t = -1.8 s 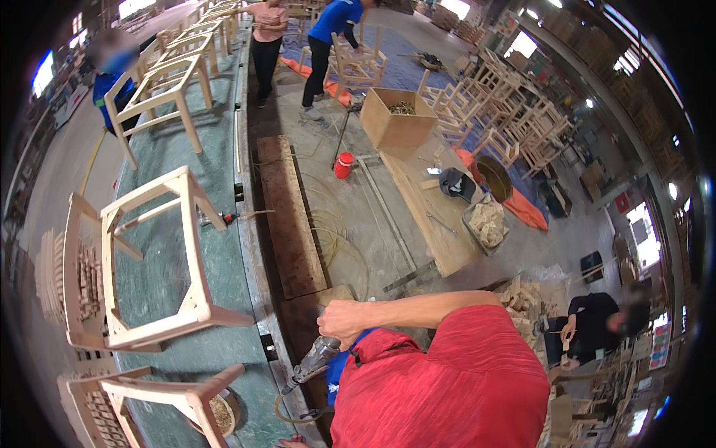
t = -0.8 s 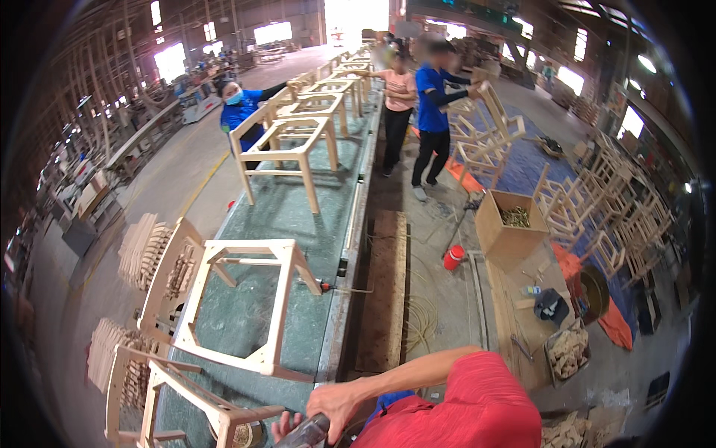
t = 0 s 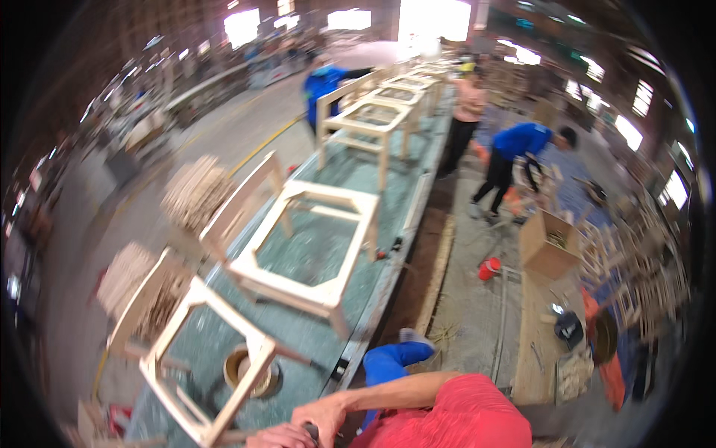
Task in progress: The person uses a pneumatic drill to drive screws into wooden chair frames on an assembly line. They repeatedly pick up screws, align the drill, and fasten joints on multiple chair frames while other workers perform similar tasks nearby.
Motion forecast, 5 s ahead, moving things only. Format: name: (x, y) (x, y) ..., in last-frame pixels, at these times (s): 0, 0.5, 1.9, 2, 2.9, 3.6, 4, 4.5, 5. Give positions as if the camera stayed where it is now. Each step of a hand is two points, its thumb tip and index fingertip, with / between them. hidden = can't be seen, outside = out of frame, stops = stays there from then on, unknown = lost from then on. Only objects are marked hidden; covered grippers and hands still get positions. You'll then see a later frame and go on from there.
gray pneumatic drill with air hose: (311, 432) outside (241, 438) (242, 439) (240, 435) (240, 427) (238, 425) (239, 425) (236, 431)
handful of brass screws: hidden hidden hidden hidden (249, 358) (247, 351) (232, 339) (238, 344) (249, 340)
left hand: outside/(274, 434) outside (242, 444)/(236, 425) (242, 439)/(234, 420) (238, 422)/(234, 407) (237, 420)/(233, 407) (233, 419)/(230, 405) (232, 417)/(227, 404) (230, 423)/(222, 414)
right hand: outside/(303, 441) (266, 398)/(257, 377) (268, 382)/(264, 384) (269, 377)/(264, 377) (237, 357)/(237, 360) (233, 351)/(235, 358) (220, 334)/(216, 339) (213, 335)/(220, 342) (230, 342)/(233, 347)

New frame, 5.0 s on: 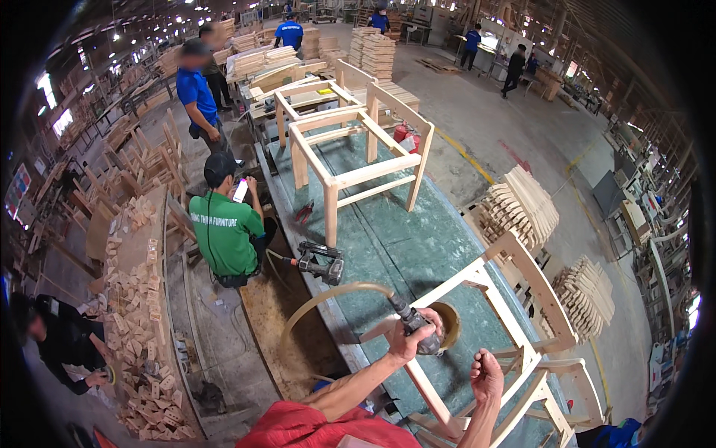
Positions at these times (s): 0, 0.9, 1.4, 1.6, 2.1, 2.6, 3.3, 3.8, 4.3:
gray pneumatic drill with air hose: (418, 329) (473, 397) (461, 347) (448, 361) (450, 375) (448, 383) (454, 385) (458, 385) (483, 394)
handful of brass screws: (483, 370) (498, 408) (505, 428) (512, 436) (512, 426) (515, 417) (518, 419) (517, 417) (489, 430)
left hand: (431, 331)/(439, 324) (489, 406)/(498, 381) (456, 324)/(469, 321) (446, 343)/(455, 343) (450, 357)/(457, 358) (452, 364)/(456, 365) (463, 371)/(460, 372) (468, 370)/(466, 372) (497, 404)/(506, 381)
right hand: (490, 351)/(483, 350) (515, 374)/(505, 373) (516, 419)/(513, 411) (525, 428)/(525, 418) (527, 421)/(526, 412) (530, 411)/(530, 405) (532, 414)/(532, 408) (539, 414)/(533, 407) (511, 414)/(507, 407)

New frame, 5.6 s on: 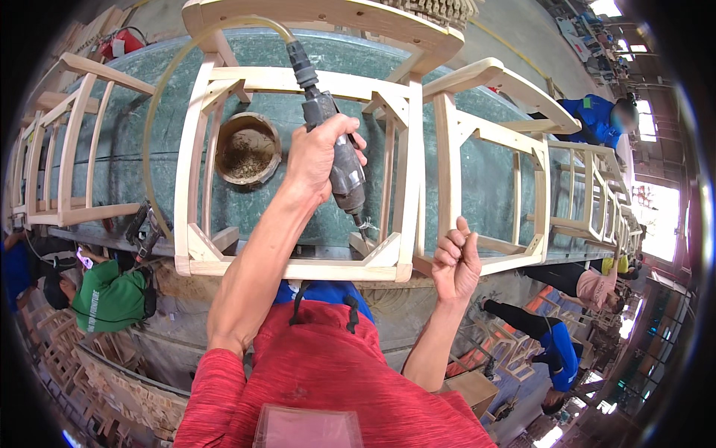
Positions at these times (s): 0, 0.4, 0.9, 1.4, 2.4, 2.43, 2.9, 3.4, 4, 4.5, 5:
gray pneumatic drill with air hose: (336, 151) (345, 158) (350, 167) (357, 174) (282, 156) (281, 148) (299, 123) (303, 118) (314, 118) (339, 118) (426, 157)
handful of brass screws: (458, 255) (444, 227) (436, 221) (440, 220) (408, 196) (409, 197) (455, 171) (447, 156) (443, 156) (449, 165) (454, 174)
left hand: (353, 121)/(355, 128) (360, 129)/(361, 137) (367, 148)/(368, 157) (373, 152)/(373, 160) (264, 134)/(273, 114) (260, 124)/(268, 112) (282, 101)/(285, 105) (287, 95)/(291, 98) (304, 95)/(310, 97) (324, 102)/(330, 98) (421, 155)/(389, 116)
right hand: (477, 234)/(463, 217) (462, 205)/(453, 191) (452, 196)/(441, 188) (460, 198)/(446, 190) (423, 166)/(409, 156) (421, 166)/(408, 155) (468, 144)/(462, 136) (467, 128)/(447, 122) (462, 129)/(446, 121) (454, 136)/(450, 137) (464, 138)/(451, 145)

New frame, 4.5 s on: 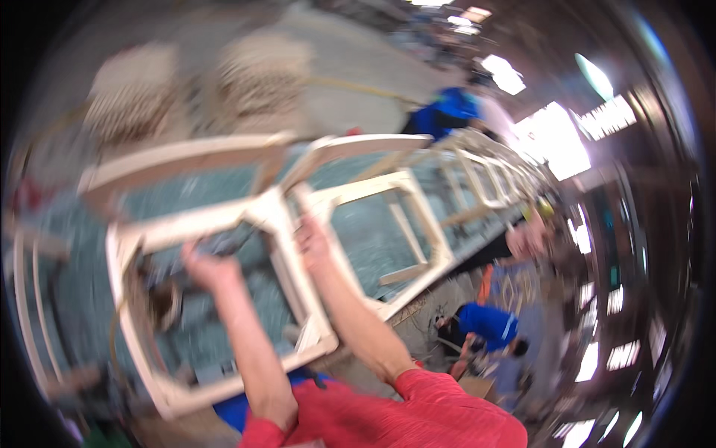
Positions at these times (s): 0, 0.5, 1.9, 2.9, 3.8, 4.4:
gray pneumatic drill with air hose: (213, 249) (252, 297) (329, 302) (318, 284) (328, 279) (321, 306)
handful of brass screws: (315, 251) (323, 257) hidden (357, 237) (375, 231) (389, 260)
left hand: (196, 240)/(200, 233) (241, 304)/(209, 291) (341, 329)/(344, 323) (329, 301)/(329, 297) (331, 290)/(339, 287) (323, 322)/(333, 314)
right hand: (314, 220)/(311, 222) (316, 224)/(308, 235) (305, 235)/(308, 247) (362, 212)/(356, 208) (380, 208)/(377, 200) (399, 233)/(398, 231)

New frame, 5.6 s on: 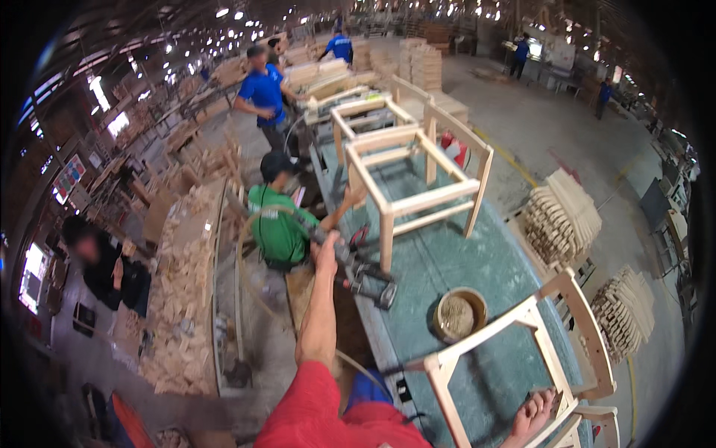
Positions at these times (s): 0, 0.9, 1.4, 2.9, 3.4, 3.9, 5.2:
gray pneumatic drill with air hose: (336, 249) (327, 236) (328, 240) (315, 281) (295, 212) (273, 186) (322, 292)
wooden chair frame: (503, 375) (547, 322) (522, 352) (532, 365) (530, 368) (530, 339) (503, 333)
left hand: (345, 225)/(335, 221) (333, 223)/(314, 221) (336, 224)/(320, 224) (322, 272)/(308, 265) (308, 211)/(280, 189) (290, 182)/(262, 164) (340, 293)/(333, 268)
right hand: (560, 399)/(561, 392) (550, 382)/(549, 381) (549, 390)/(549, 382) (519, 359)/(515, 360) (530, 346)/(526, 346) (522, 335)/(519, 334) (536, 367)/(527, 365)

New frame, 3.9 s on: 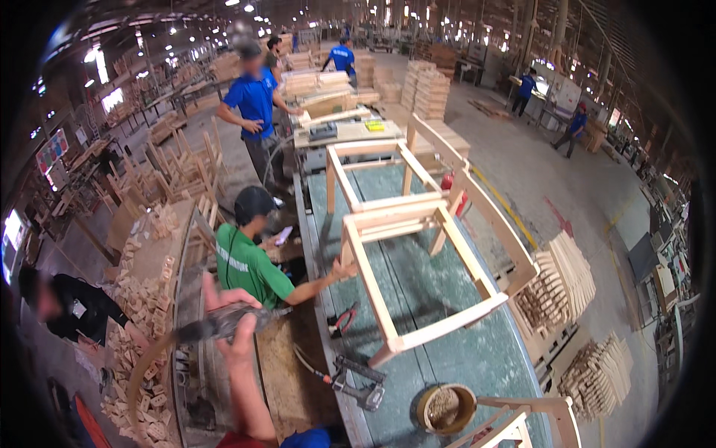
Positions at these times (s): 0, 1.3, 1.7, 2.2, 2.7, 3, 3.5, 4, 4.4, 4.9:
gray pneumatic drill with air hose: (229, 320) (300, 437) outside outside outside outside outside outside outside outside
wooden chair frame: (509, 437) (486, 439) outside stops
left hand: (254, 321)/(212, 275) (321, 442)/(313, 416) outside outside outside outside outside outside outside outside
right hand: (504, 442)/(501, 443) outside outside outside outside/(459, 447) (511, 438)/(496, 434) outside (500, 429)/(490, 429) (506, 432)/(496, 431) (508, 438)/(502, 434)

